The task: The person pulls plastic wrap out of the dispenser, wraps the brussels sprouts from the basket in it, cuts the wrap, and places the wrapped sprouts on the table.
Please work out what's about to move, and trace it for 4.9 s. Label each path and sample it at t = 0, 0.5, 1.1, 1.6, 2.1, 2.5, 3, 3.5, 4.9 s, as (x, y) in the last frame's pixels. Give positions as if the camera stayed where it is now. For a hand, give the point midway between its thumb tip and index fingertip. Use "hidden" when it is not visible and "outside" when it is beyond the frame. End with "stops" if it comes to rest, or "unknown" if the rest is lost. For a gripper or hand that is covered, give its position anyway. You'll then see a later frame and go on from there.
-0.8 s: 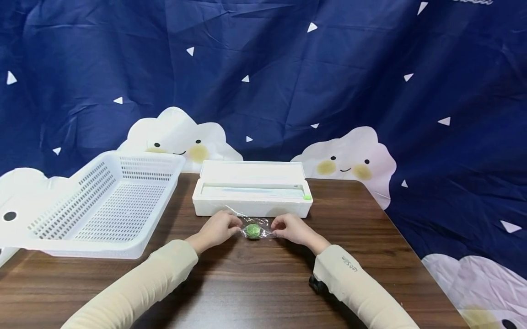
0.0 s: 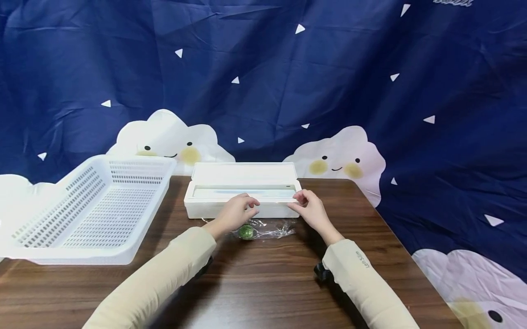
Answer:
green slide cutter tab: (299, 196) (299, 196) (299, 196) (301, 197) (298, 197) (297, 198) (278, 197) (251, 196) (197, 197)
left hand: (265, 208) (288, 198) (300, 196) (306, 198) (303, 197) (301, 199) (284, 198) (258, 198) (202, 197)

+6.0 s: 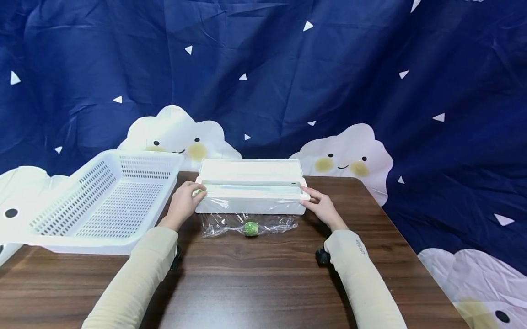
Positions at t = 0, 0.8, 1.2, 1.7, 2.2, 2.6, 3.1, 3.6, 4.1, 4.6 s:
left hand: (212, 191) (206, 189) (201, 193) (207, 204) (208, 214) (207, 211) (210, 213) (208, 210) (207, 212) (206, 216)
right hand: (307, 193) (307, 193) (308, 192) (306, 197) (307, 201) (307, 201) (308, 201) (308, 202) (310, 204) (310, 209)

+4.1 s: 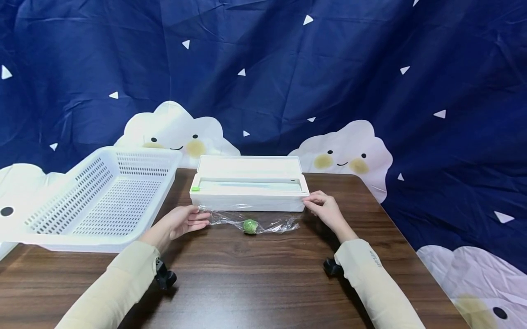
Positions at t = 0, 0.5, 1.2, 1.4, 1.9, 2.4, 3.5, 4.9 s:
left hand: (205, 210) (204, 213) (203, 221) (202, 224) (202, 236) (201, 237) (201, 225) (248, 218)
right hand: (309, 201) (310, 206) (311, 219) (311, 223) (311, 231) (309, 232) (311, 225) (268, 212)

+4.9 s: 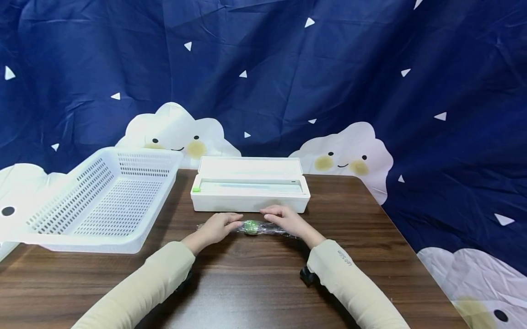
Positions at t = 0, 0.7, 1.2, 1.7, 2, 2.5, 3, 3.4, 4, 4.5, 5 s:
green brussels sprout: (251, 228) (252, 228) (251, 229) (252, 230) (252, 227) (251, 230) (251, 230) (250, 234) (251, 237) stops
clear plastic wrap sheet: (254, 228) (252, 228) (251, 229) (252, 230) (252, 228) (251, 230) (251, 230) (252, 235) (253, 237) stops
left hand: (248, 219) (252, 227) (251, 232) (251, 232) (250, 231) (252, 232) (250, 229) (246, 233) (242, 236) (228, 242) (223, 241)
right hand: (269, 213) (261, 229) (263, 232) (266, 233) (265, 231) (267, 235) (266, 235) (271, 240) (275, 241) (282, 244) (285, 245)

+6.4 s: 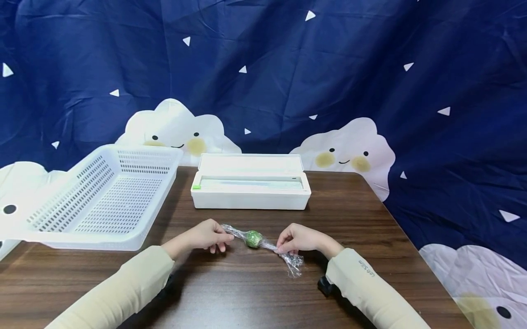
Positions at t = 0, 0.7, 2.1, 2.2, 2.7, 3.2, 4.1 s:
clear plastic wrap sheet: (255, 239) (256, 238) (250, 237) (250, 236) (251, 228) stops
left hand: (236, 240) (247, 225) (256, 229) (256, 229) (256, 229) (255, 228) (262, 230)
right hand: (285, 252) (283, 255) (263, 248) (262, 246) (262, 237) (262, 232) (262, 237)

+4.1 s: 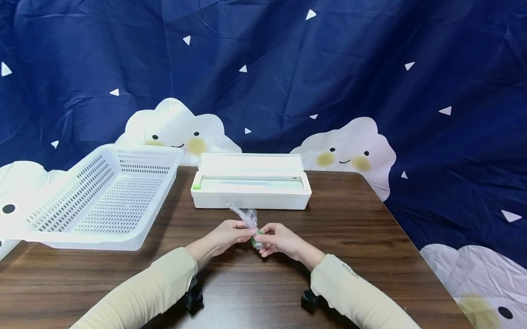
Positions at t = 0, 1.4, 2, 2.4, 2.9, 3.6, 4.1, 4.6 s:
green brussels sprout: (258, 240) (257, 237) (259, 234) (259, 234) (259, 235) (256, 233) stops
clear plastic wrap sheet: (253, 228) (252, 228) (255, 231) (256, 233) (254, 239) (252, 238) (254, 240) (257, 240)
right hand: (262, 237) (263, 233) (267, 230) (266, 231) (265, 229) (263, 231) (265, 230) (265, 226)

